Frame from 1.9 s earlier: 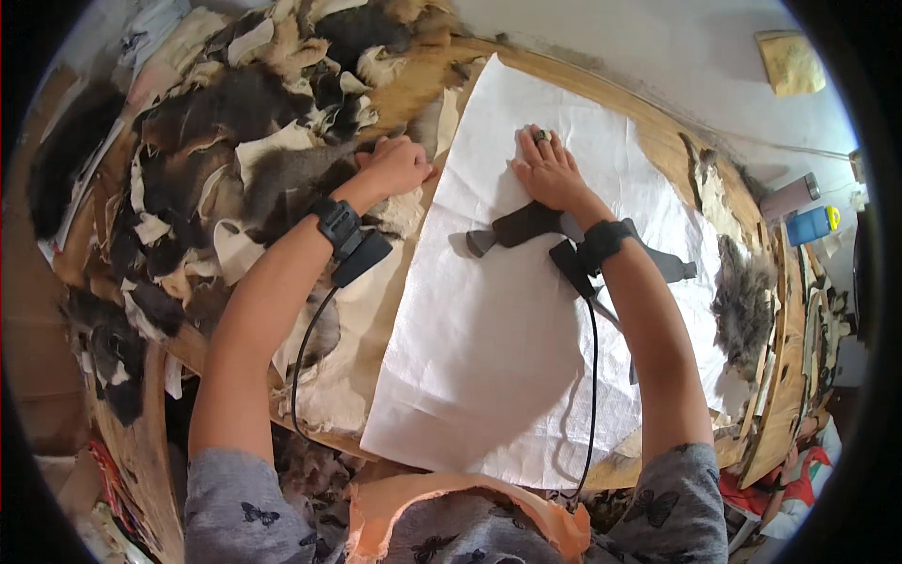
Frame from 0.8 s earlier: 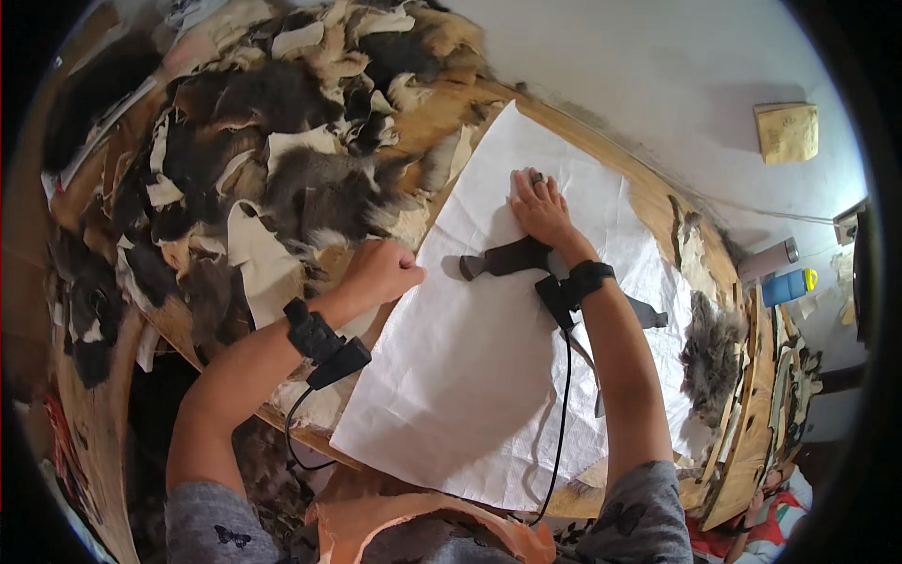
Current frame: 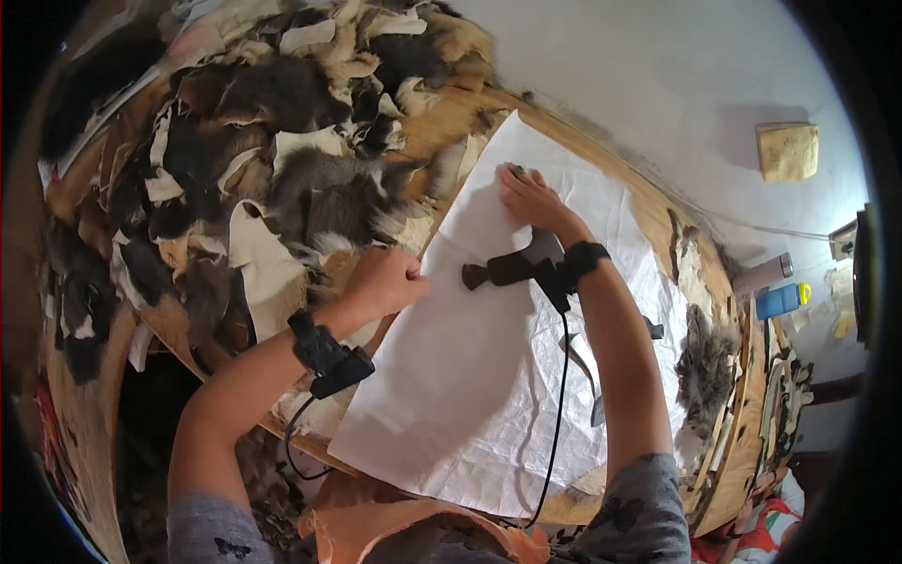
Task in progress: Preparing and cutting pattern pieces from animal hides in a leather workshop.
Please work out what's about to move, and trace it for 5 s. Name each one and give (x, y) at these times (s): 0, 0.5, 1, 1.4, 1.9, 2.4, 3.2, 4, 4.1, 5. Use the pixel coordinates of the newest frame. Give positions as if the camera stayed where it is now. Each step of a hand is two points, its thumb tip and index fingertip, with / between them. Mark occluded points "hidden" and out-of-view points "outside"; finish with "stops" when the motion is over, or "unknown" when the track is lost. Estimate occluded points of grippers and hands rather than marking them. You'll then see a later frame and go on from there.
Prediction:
white pattern sheet with yellow back: (500, 331) (508, 349) (501, 350) (501, 350) (517, 328) (509, 303) (510, 320) (518, 315) stops
dark broad half-moon knife: (653, 330) (653, 330) (653, 330) (653, 330) (653, 330) (653, 330) (653, 330) (633, 290) (632, 275) (620, 276)
silver half-moon knife: (588, 374) (588, 374) (588, 374) (588, 374) (588, 374) (588, 374) (588, 374) (588, 374) (588, 374) (606, 340)
large fur hide: (395, 261) (385, 289) (385, 289) (385, 289) (565, 461) (620, 476) (616, 478) (622, 454) stops
left hand: (426, 282)/(407, 285) (411, 324)/(388, 326) (313, 366)/(298, 372) (389, 280)/(373, 307) (458, 156)/(454, 162) (463, 150)/(456, 155) (465, 144)/(458, 147) (497, 340)/(517, 294) (481, 382)/(500, 327) (391, 454)/(398, 398)
right hand: (502, 198)/(496, 177) (507, 175)/(505, 167) (511, 156)/(512, 141) (658, 287)/(656, 277) (684, 318)/(680, 313) (679, 271)/(686, 268) (684, 270)/(691, 268) (638, 313)/(639, 290) (637, 301)/(639, 278) (602, 336)/(605, 318)

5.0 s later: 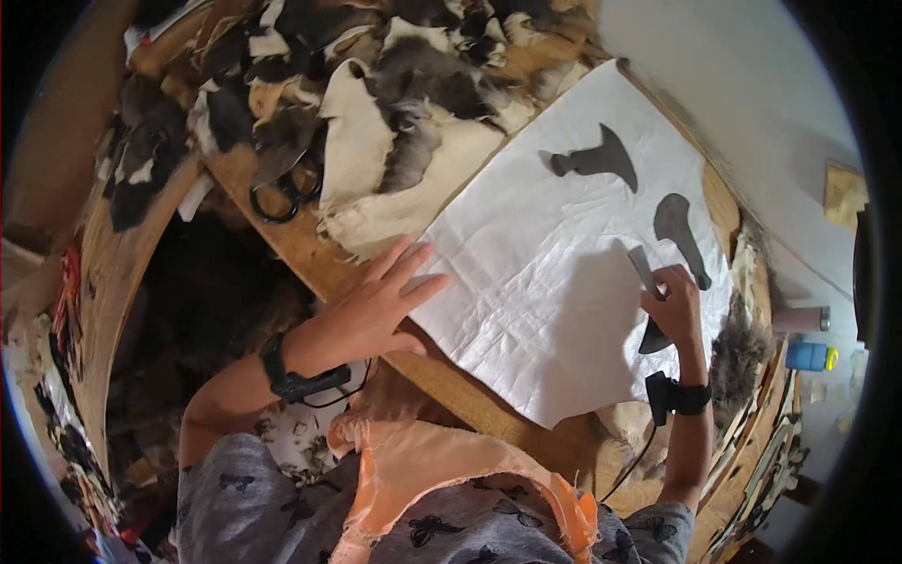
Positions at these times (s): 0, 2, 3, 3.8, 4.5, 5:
white pattern sheet with yellow back: (571, 247) (584, 251) (629, 221) (616, 211) stops
silver half-moon knife: (653, 296) (708, 225) (663, 298) (657, 310) (655, 303) (717, 307)
left hand: (417, 341)/(444, 280) (443, 231)/(479, 241) (608, 251)/(627, 241) (498, 231)/(515, 171) (472, 229)/(481, 163) (551, 347)/(575, 287)
right hand: (648, 294)/(655, 278) (688, 232)/(688, 232) (650, 311)/(662, 288) (648, 319)/(660, 298) (649, 313)/(659, 297) (700, 309)/(696, 300)

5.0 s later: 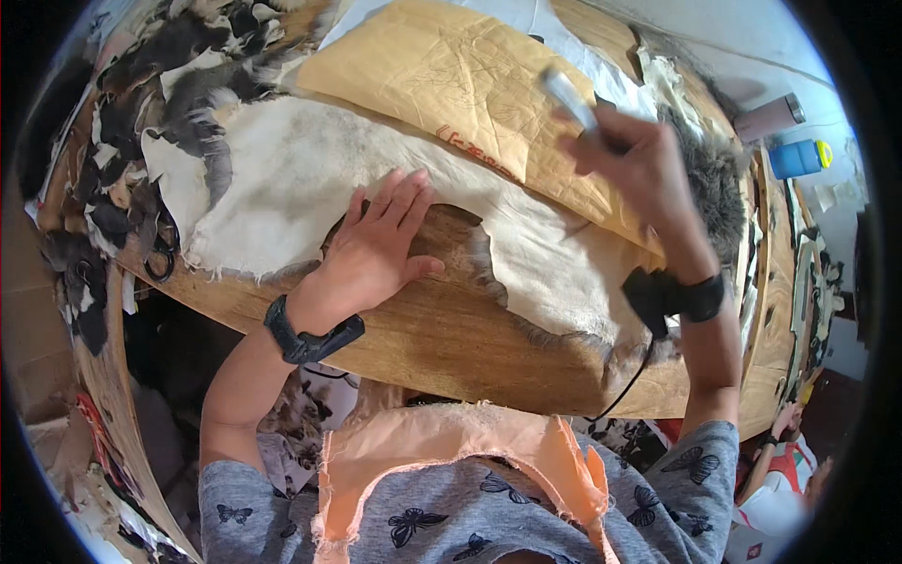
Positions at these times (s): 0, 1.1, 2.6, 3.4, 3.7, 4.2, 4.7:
silver half-moon knife: (585, 116) (486, 160) (472, 165) (520, 177) (517, 180) (529, 185) (484, 155)
large fur hide: (423, 176) (383, 185) (391, 186) (412, 180) (412, 177) (420, 180) (395, 176)
left hand: (433, 264)/(424, 189) (432, 221)/(433, 217) (427, 211)/(428, 205) (439, 227)/(450, 214) (440, 226)/(446, 220) (428, 216)/(430, 202) (433, 223)/(428, 214)
right hand: (574, 134)/(567, 126) (468, 176)/(458, 181) (471, 196)/(471, 213) (503, 188)/(486, 196) (500, 192)/(483, 201) (509, 195)/(487, 209) (464, 166)/(453, 169)

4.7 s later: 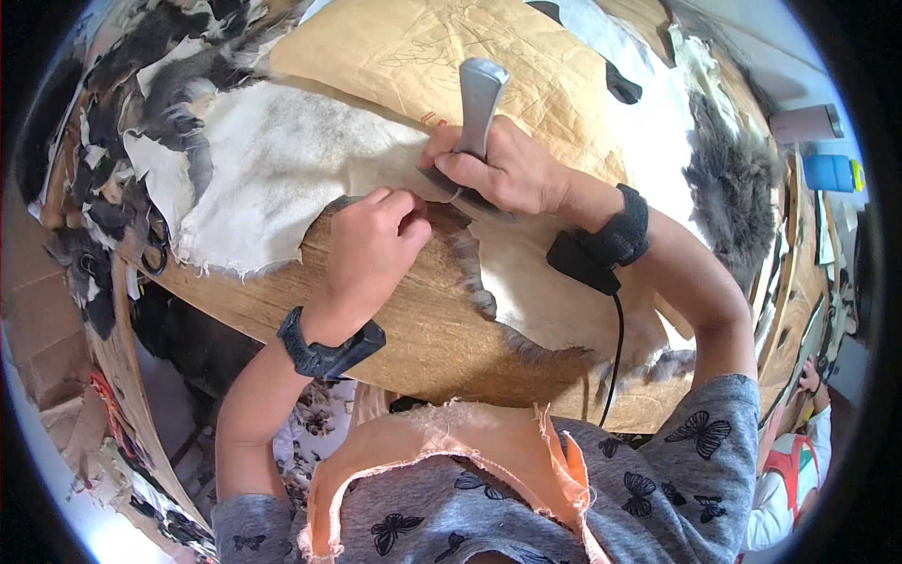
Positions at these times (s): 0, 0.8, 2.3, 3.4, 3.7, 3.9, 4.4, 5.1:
silver half-moon knife: (474, 144) (477, 144) (348, 81) (285, 60) (280, 65) (263, 61) (277, 46) (324, 15)
large fur hide: (388, 158) (388, 162) (550, 264) stops
tapered hide piece with grey fur: hidden hidden (258, 184) (226, 153) (202, 165) (191, 181) (131, 213) (276, 218)
left hand: (418, 219)/(413, 209) (423, 218)/(419, 213) (353, 173)/(331, 155) (209, 156)/(212, 142) (162, 161)/(166, 144) (135, 167)/(142, 153) (56, 243)/(59, 230) (270, 195)/(267, 185)
right hand: (449, 158)/(438, 160) (452, 166)/(442, 172) (325, 111)/(326, 107) (269, 92)/(267, 91) (265, 91)/(264, 92) (253, 88)/(256, 90) (251, 65)/(260, 71) (299, 13)/(302, 25)

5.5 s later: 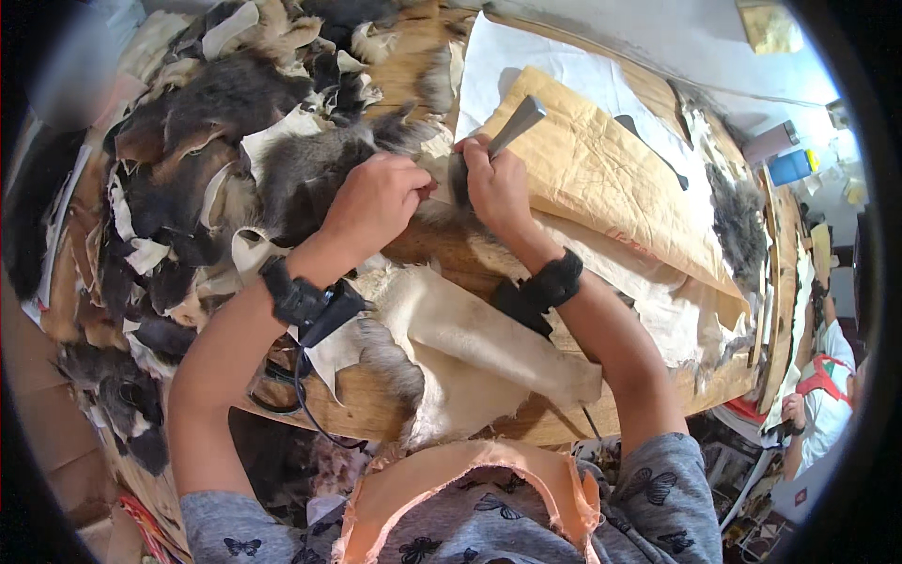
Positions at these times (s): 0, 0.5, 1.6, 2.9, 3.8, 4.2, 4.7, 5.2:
silver half-moon knife: (496, 144) (494, 161) (488, 107) (492, 75) (499, 63) (495, 48) (495, 40) (490, 35)
narrow fur strip: (434, 176) (438, 182) (427, 147) (399, 67) (373, 20) outside outside (220, 78)
left hand: (422, 200)/(429, 191) (424, 198)/(439, 192) (411, 147)/(419, 134) (374, 50)/(387, 30) (329, 6)/outside outside outside (59, 101)/(80, 52)
right hand: (474, 143)/(465, 155) (468, 160)/(465, 167) (464, 117)/(463, 127) (472, 81)/(471, 95) (476, 78)/(475, 80) (473, 64)/(472, 67) (471, 47)/(472, 50) (463, 38)/(475, 49)

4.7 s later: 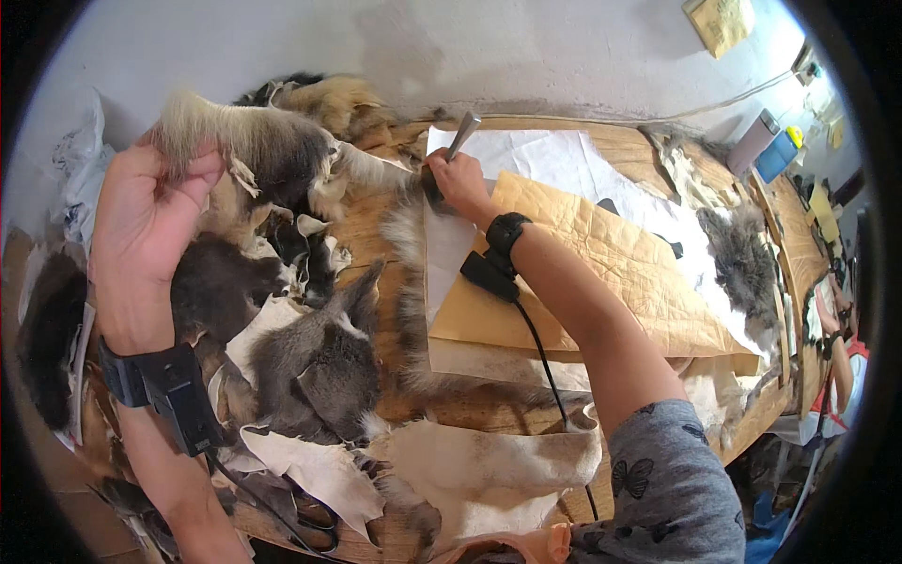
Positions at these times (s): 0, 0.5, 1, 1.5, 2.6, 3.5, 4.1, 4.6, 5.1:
silver half-moon knife: (451, 152) (444, 145) (520, 97) (690, 287) (703, 326) stops
tapered hide piece with grey fur: (479, 472) (479, 472) (479, 472) (500, 465) (469, 458) (474, 450) (474, 449) (471, 433) (457, 433)
narrow fur strip: (268, 144) (180, 320) outside hidden hidden hidden hidden hidden hidden
left hand: (177, 125)/(187, 106) (52, 376)/(46, 311) unknown
right hand: (429, 166)/(431, 166) (420, 156)/(436, 163) (531, 67)/(508, 77) (692, 305)/(694, 284) (556, 449)/(549, 406) unknown

